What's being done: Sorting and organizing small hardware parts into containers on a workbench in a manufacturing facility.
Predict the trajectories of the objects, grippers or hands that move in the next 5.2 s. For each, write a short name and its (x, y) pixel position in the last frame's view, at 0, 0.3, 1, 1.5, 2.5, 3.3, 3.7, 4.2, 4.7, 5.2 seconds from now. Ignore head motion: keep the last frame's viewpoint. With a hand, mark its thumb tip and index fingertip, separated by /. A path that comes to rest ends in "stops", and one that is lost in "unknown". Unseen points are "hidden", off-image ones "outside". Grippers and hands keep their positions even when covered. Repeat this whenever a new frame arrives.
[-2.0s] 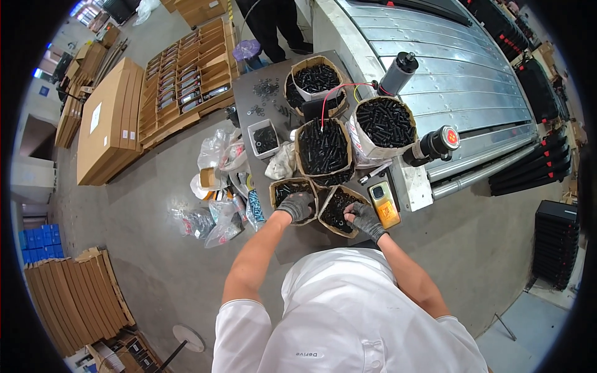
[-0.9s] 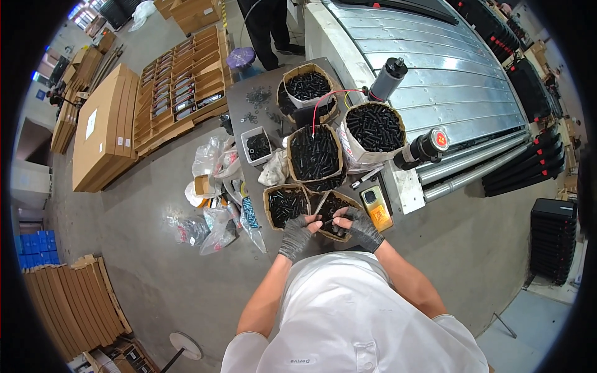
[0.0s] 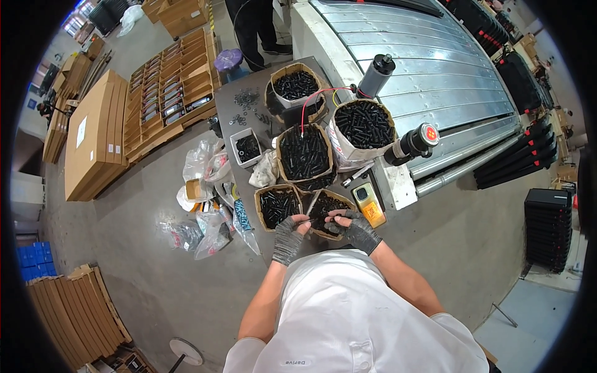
handful of black bolts: (307, 220) (312, 221) (317, 218) (315, 220) (322, 222) (325, 221) (317, 223) (292, 226) (292, 229) (300, 218)
handful of small black washers: (329, 220) (329, 222) (328, 220) (333, 218) (333, 217) (331, 219) (325, 223) (337, 213) (331, 208) (323, 224)
left hand: (309, 223)/(308, 219) (315, 222)/(313, 217) (317, 218)/(316, 214) (315, 222)/(316, 220) (324, 224)/(324, 223) (327, 223)/(326, 223) (319, 223)/(324, 218) (288, 227)/(293, 222) (290, 231)/(294, 226) (302, 220)/(305, 214)
right hand: (338, 219)/(331, 213) (335, 221)/(331, 216) (334, 218)/(329, 216) (343, 217)/(336, 212) (340, 213)/(334, 210) (335, 214)/(330, 212) (329, 221)/(327, 218) (338, 216)/(333, 210) (335, 215)/(331, 210) (325, 223)/(326, 221)

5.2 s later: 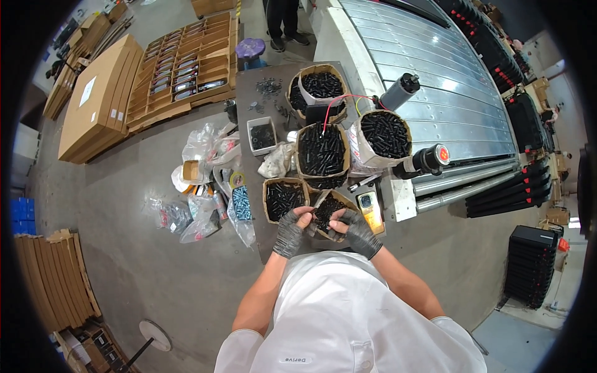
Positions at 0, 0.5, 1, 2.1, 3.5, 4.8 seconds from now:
handful of black bolts: (309, 214) (320, 211) (321, 207) (329, 197) hidden hidden
handful of small black washers: (331, 223) (329, 217) (329, 212) (337, 195) hidden hidden
left hand: (311, 215)/(314, 210) (319, 210)/(320, 204) (321, 210)/(321, 203) (328, 203)/(328, 193) (337, 240)/(338, 232) (503, 213)/(501, 209)
right hand: (334, 221)/(334, 220) (332, 220)/(333, 212) (331, 215)/(331, 209) (337, 200)/(335, 193) (353, 246)/(349, 244) (449, 300)/(444, 303)

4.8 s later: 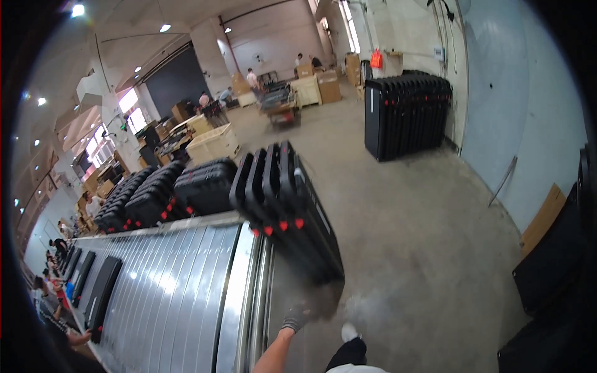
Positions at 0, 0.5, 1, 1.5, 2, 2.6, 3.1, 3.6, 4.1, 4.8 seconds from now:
black treadmill deck: (312, 224) (314, 198) (310, 217) (325, 215) (329, 253) (335, 312) (331, 334) (252, 361) (236, 350) (234, 347)
left hand: (315, 307)/(310, 306) (302, 159)/(300, 152) (292, 147)/(286, 148) (315, 151)/(312, 144) (307, 241)/(296, 228) (310, 367)/(301, 361) outside outside outside outside
right hand: outside (417, 297)/(418, 302) (389, 203)/(392, 208) (323, 165)/(320, 165) (345, 261)/(342, 270) (351, 258)/(335, 257) (346, 280)/(342, 282) (232, 319)/(230, 302) (258, 342)/(265, 338) (268, 272)/(271, 286)

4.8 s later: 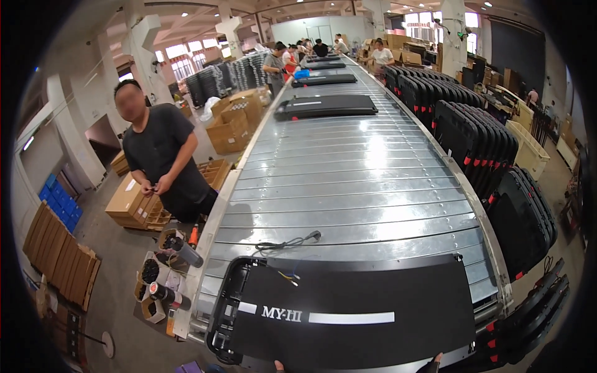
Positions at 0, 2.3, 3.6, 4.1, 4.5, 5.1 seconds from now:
black treadmill deck: (343, 315) (333, 172) stops
black treadmill deck: (532, 331) (522, 347) outside outside outside (344, 340)

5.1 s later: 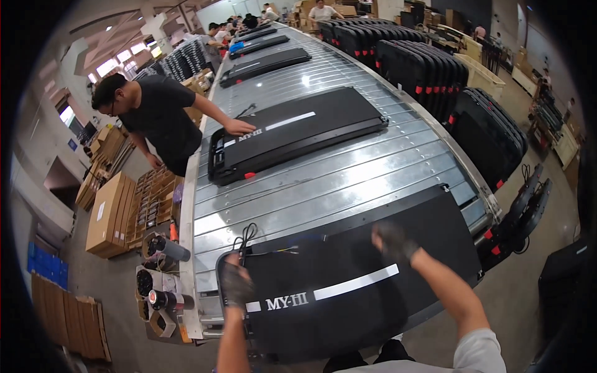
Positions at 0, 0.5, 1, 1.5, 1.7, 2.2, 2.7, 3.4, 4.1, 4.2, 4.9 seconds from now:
black treadmill deck: (350, 283) (342, 278) (332, 267) stops
handful of black bolts: hidden hidden hidden hidden hidden hidden hidden hidden (149, 311) (147, 312) (147, 325)
left hand: (242, 269)/(238, 255) (310, 353)/(312, 352) (315, 344)/(316, 340) outside outside outside (182, 372)/(182, 370) (158, 316)/(159, 310) (150, 312)/(151, 311) (148, 314)/(149, 313) (139, 323)/(140, 321)
right hand: (375, 239)/(376, 237) (431, 315)/(424, 322) (422, 284)/(413, 294) (392, 330)/(392, 327) (346, 355)/(343, 348) outside (195, 362)/(198, 361) (183, 353)/(186, 351) (158, 332)/(162, 330) (155, 329)/(159, 328) (146, 329)/(148, 326)

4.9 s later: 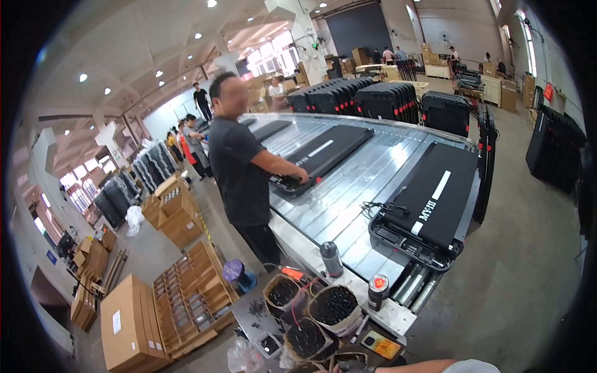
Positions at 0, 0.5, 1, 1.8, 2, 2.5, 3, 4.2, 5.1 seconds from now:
handful of black bolts: outside outside outside outside outside (326, 372) (328, 370) stops
handful of small black washers: hidden outside (347, 357) (343, 363) (344, 363) (342, 365) (342, 367) stops
left hand: (326, 372)/(324, 370) outside outside outside outside (325, 372)/(325, 369) (329, 371)/(328, 366) stops
right hand: outside/(334, 372) outside (352, 362)/(344, 356) (345, 364)/(341, 362) (348, 362)/(342, 360) (345, 364)/(342, 362) (345, 366)/(341, 364) (341, 366)/(337, 362) (340, 367)/(339, 363)

